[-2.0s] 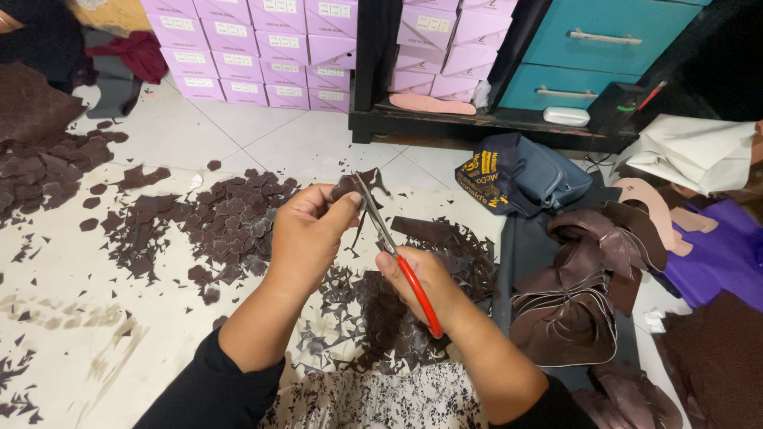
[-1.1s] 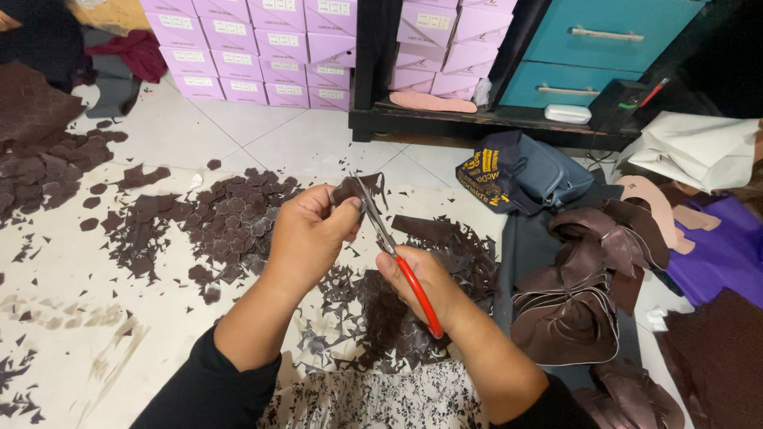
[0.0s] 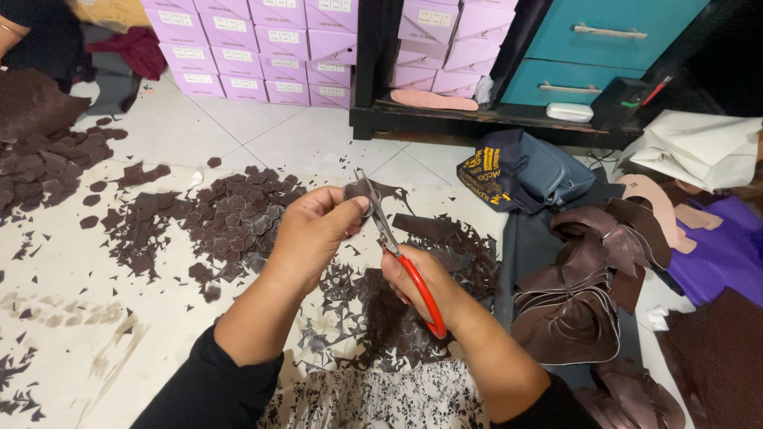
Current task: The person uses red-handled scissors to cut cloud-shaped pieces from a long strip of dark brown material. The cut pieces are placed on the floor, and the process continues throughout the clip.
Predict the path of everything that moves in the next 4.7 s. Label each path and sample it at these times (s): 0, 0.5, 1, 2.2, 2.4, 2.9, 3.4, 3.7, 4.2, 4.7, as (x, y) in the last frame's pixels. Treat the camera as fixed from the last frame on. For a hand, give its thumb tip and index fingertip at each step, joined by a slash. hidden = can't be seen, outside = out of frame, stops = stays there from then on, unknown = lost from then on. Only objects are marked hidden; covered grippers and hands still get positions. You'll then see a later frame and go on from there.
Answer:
dark brown cloud-shaped piece: (361, 194) (366, 199) (366, 201) (366, 204) (368, 201) (375, 204) (370, 205) (365, 203) (361, 204) (361, 200)

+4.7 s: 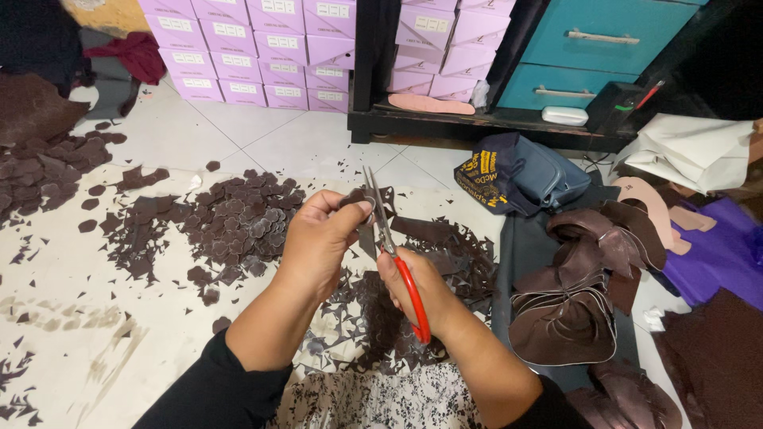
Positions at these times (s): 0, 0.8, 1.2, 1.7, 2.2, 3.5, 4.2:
dark brown cloud-shaped piece: (358, 203) (343, 197) (357, 195) (355, 198) (355, 199) (343, 192) (348, 197)
left hand: (365, 206)/(355, 207) (351, 196)/(344, 191) (360, 200)/(362, 204) (358, 204)/(356, 210) (359, 204)/(359, 209) (342, 196)/(339, 206) (353, 201)/(351, 205)

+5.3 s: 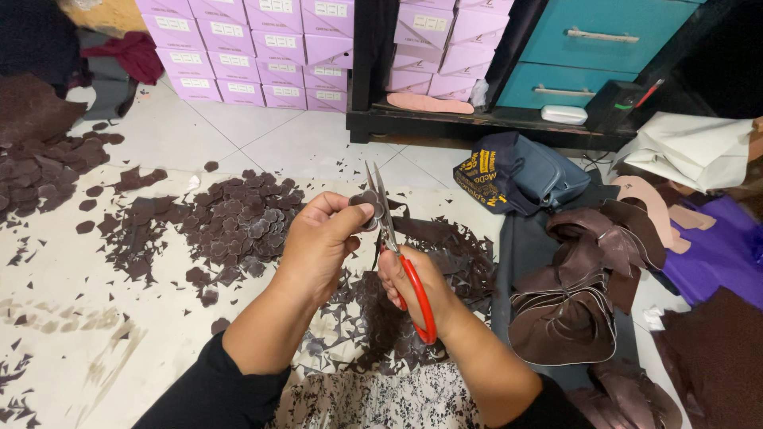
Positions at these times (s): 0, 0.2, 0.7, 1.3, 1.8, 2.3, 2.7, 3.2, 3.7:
red-handled scissors: (396, 250) (396, 250) (395, 257) (395, 255) (389, 255) (393, 252) (430, 231) (440, 219) (431, 222)
dark brown cloud-shaped piece: (365, 211) (366, 212) (359, 216) (360, 215) (348, 211) (347, 208) (341, 209) (318, 214) (221, 214)
left hand: (366, 207)/(352, 207) (366, 208)/(356, 209) (352, 214)/(370, 217) (353, 215)/(370, 219) (336, 204)/(337, 224) (334, 202)/(339, 219) (330, 199)/(340, 210) (314, 205)/(322, 217) (247, 210)/(206, 204)
right hand: (389, 254)/(388, 279) (388, 254)/(388, 278) (390, 257)/(380, 285) (396, 254)/(385, 292) (383, 260)/(382, 286) (383, 255)/(386, 287) (393, 240)/(401, 235) (401, 238)/(418, 236) (401, 243)/(415, 241)

